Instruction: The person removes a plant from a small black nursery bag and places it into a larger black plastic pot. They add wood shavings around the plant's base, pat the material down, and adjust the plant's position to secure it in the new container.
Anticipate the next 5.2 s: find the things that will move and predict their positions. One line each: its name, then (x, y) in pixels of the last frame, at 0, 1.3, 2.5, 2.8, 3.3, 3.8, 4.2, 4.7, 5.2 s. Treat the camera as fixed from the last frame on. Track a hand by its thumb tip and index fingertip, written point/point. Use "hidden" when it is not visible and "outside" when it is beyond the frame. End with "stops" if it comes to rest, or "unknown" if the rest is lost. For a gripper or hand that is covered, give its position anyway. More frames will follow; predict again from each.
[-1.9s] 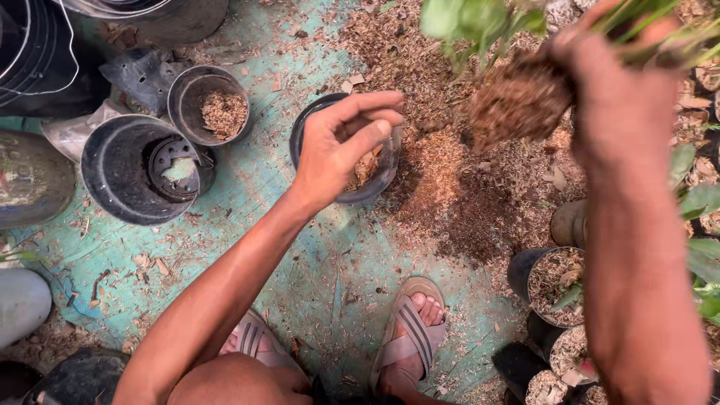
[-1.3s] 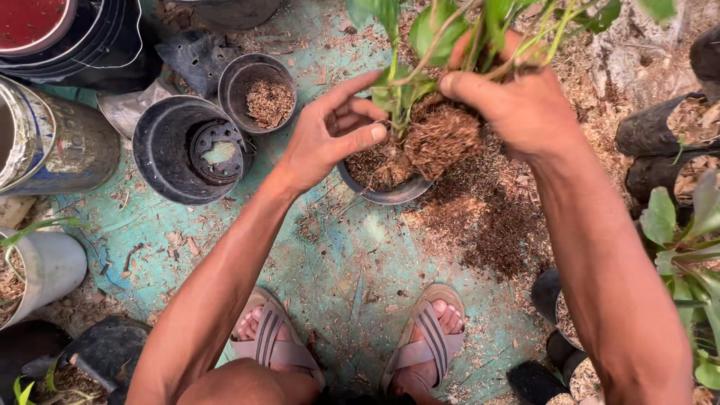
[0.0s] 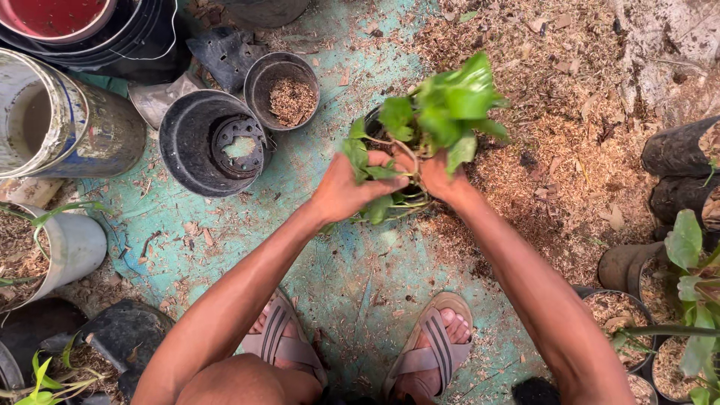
green leafy pothos plant: (428, 129) (417, 121) (419, 116) (425, 115) (429, 113) (433, 105) (441, 92) (444, 95) (429, 122)
left hand: (403, 186)/(401, 176) (401, 163)/(401, 164) (388, 156)/(387, 156) (271, 147)/(267, 148) (421, 213)/(412, 166) (427, 170)/(420, 163) (404, 195)/(409, 186) (395, 190)/(399, 173) (355, 156)/(346, 131)
right hand: (394, 154)/(400, 141) (421, 204)/(429, 176) (438, 179)/(442, 161) (454, 175)/(450, 161) (429, 183)/(421, 178) (433, 206)/(422, 173) (443, 153)/(436, 133) (432, 160)/(428, 131) (423, 198)/(425, 182)

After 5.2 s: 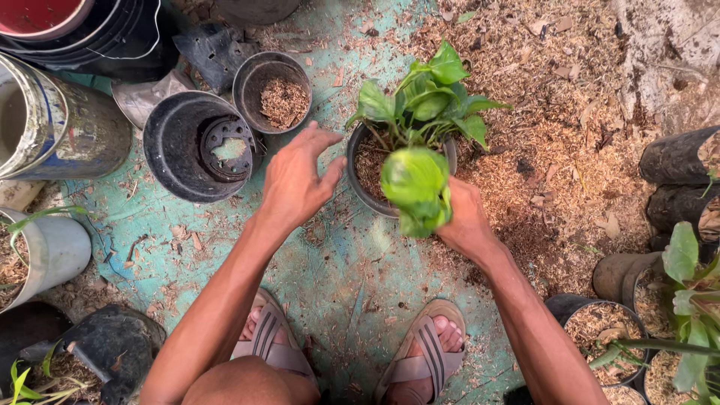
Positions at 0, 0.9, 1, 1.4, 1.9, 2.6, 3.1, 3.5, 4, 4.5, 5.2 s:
green leafy pothos plant: (422, 129) (438, 129) (433, 128) (406, 150) (414, 157) (409, 150) (407, 159) (405, 161) (407, 160) (424, 151) (432, 144)
left hand: (345, 165)/(336, 138) (396, 147)/(409, 118) (389, 158)/(395, 139) (384, 174)/(391, 144) (387, 180)/(388, 105) (384, 182)/(363, 95) (399, 154)/(377, 95) (401, 188)/(382, 94) (422, 180)/(395, 101) (431, 204)/(426, 117) (409, 236)/(429, 123)
right hand: (415, 208)/(417, 191) (439, 186)/(464, 151) (438, 185)/(469, 141) (426, 177)/(431, 139) (429, 168)/(428, 130) (417, 180)/(412, 153) (418, 206)/(408, 165) (406, 202)/(409, 158) (393, 189)/(406, 136) (414, 192)/(430, 154) (422, 159)/(416, 138)

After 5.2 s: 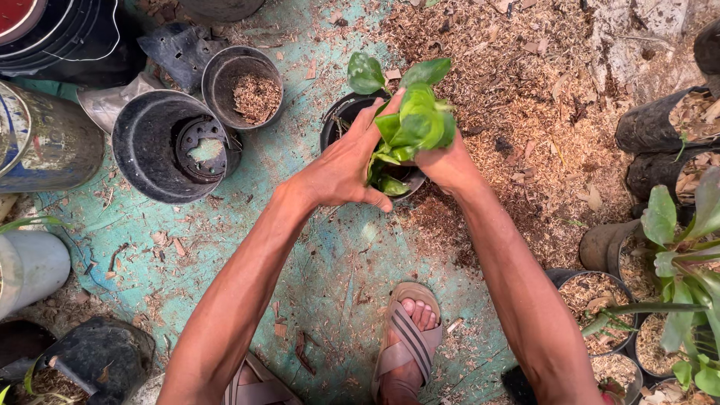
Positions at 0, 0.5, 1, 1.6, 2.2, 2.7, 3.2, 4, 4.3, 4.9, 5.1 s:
green leafy pothos plant: (405, 121) (398, 106) (395, 122) (384, 103) (386, 102) (391, 92) (387, 108) (411, 155) (422, 163) (426, 154) (425, 162)
wood shavings potting mix: (518, 141) (518, 141) (518, 141) (518, 141) (508, 148) (427, 159) (507, 146) (497, 90) (449, 50) (447, 41) (425, 55)
left hand: (390, 216)/(398, 99) (385, 159)/(370, 73) (386, 151)/(387, 83) (384, 135)/(371, 114) (372, 137)/(369, 114) (390, 123)/(382, 89) (389, 134)/(355, 70) (378, 166)/(391, 155) (399, 180)/(403, 167) (395, 178)/(407, 155) (391, 182)/(405, 161)
right hand: (398, 139)/(390, 119) (392, 135)/(394, 110) (406, 151)/(414, 124) (465, 147)/(488, 120) (479, 169)/(484, 144) (435, 128)/(442, 111) (528, 169)/(570, 160) (492, 70)/(498, 74) (444, 38)/(455, 39) (441, 34)/(448, 29) (423, 40)/(425, 41)

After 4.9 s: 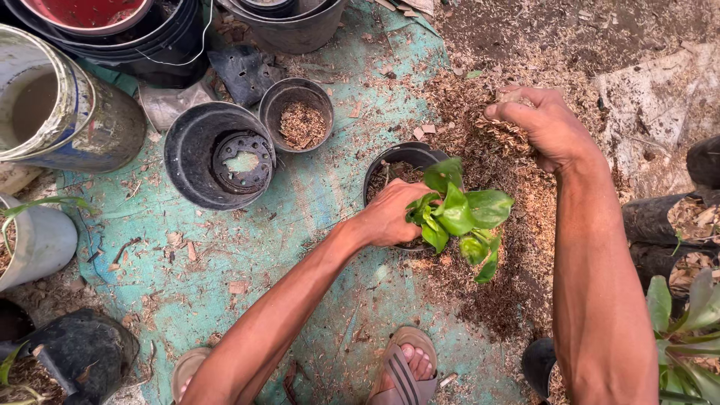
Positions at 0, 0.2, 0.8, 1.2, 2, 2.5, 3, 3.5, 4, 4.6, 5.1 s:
green leafy pothos plant: (459, 214) (458, 222) (457, 222) (437, 190) (459, 228) (453, 228) (437, 196) (432, 178) (433, 178) (428, 171) (433, 176)
wood shavings potting mix: (506, 126) (486, 134) (538, 184) (538, 184) (479, 148) (565, 197) (565, 197) (565, 197) (514, 219) (553, 222) (553, 222)
left hand: (426, 230)/(441, 211) (421, 234)/(440, 217) (423, 234)/(435, 213) (410, 203)/(416, 180) (433, 233)/(442, 224) (429, 236)/(434, 223) (403, 209)/(421, 184) (406, 194)/(412, 176) (409, 196)/(413, 173) (402, 193)/(407, 173) (401, 198)/(411, 171)
right hand: (493, 115)/(496, 110) (477, 116)/(474, 116) (428, 127)/(411, 152) (484, 194)/(504, 166) (468, 168)/(465, 134) (396, 157)/(400, 149) (496, 181)/(473, 172) (460, 203)/(477, 185) (476, 205)/(480, 198) (431, 235)/(446, 212) (467, 216)/(468, 199)

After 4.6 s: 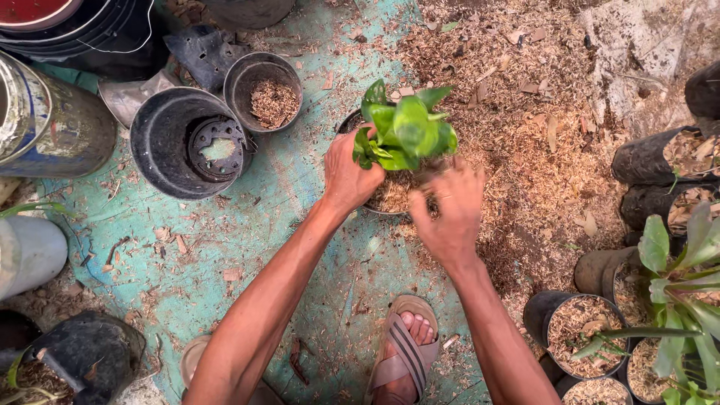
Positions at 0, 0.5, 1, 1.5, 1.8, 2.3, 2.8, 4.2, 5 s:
black plastic planting pot: (389, 161) (389, 161) (387, 155) (406, 149) (407, 151) (400, 156) (407, 151) stops
left hand: (380, 156)/(383, 135) (380, 161)/(387, 132) (404, 165)/(395, 136) (371, 166)/(359, 103) (326, 147)/(324, 142) (419, 252)/(425, 231) (436, 239)/(437, 224) (404, 215)/(414, 205) (400, 210)/(411, 197)
right hand: (412, 195)/(424, 169) (451, 172)/(452, 156) (433, 163)/(426, 162) (463, 177)/(471, 155) (433, 187)/(451, 146) (440, 149)/(438, 111) (429, 104)/(437, 84) (438, 167)/(421, 145) (433, 160)/(433, 100)

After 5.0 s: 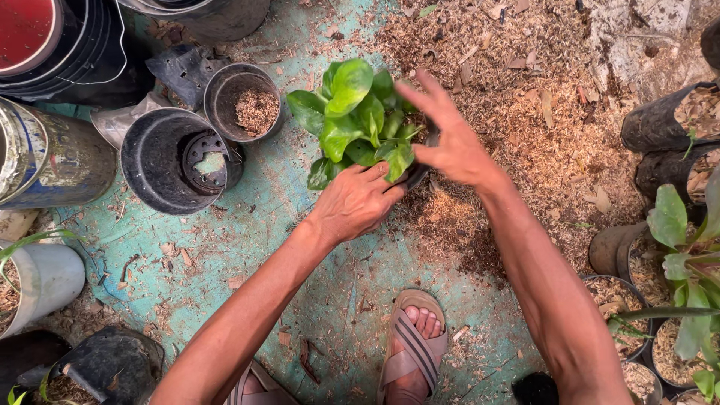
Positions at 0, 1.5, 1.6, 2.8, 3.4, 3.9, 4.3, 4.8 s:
green leafy pothos plant: (356, 121) (345, 93) (345, 90) (337, 90) (351, 110) (373, 130) (370, 115) (381, 92)
black plastic planting pot: (379, 141) (379, 141) (379, 141) (379, 141) (377, 146) (389, 136) stops
wood shavings potting mix: (523, 141) (497, 143) (482, 140) (511, 131) stops
left hand: (386, 205)/(396, 191) (367, 154)/(394, 141) (367, 154)/(393, 141) (371, 157)/(386, 147) (393, 265)/(398, 267) (363, 248)/(372, 243) (389, 188)/(410, 173) (399, 149)/(435, 144)
right hand: (411, 151)/(404, 90) (534, 125)/(504, 116) (525, 119)/(493, 108) (403, 195)/(438, 163) (419, 174)/(431, 146) (450, 104)/(448, 91) (455, 130)/(467, 99) (459, 139)/(475, 108)

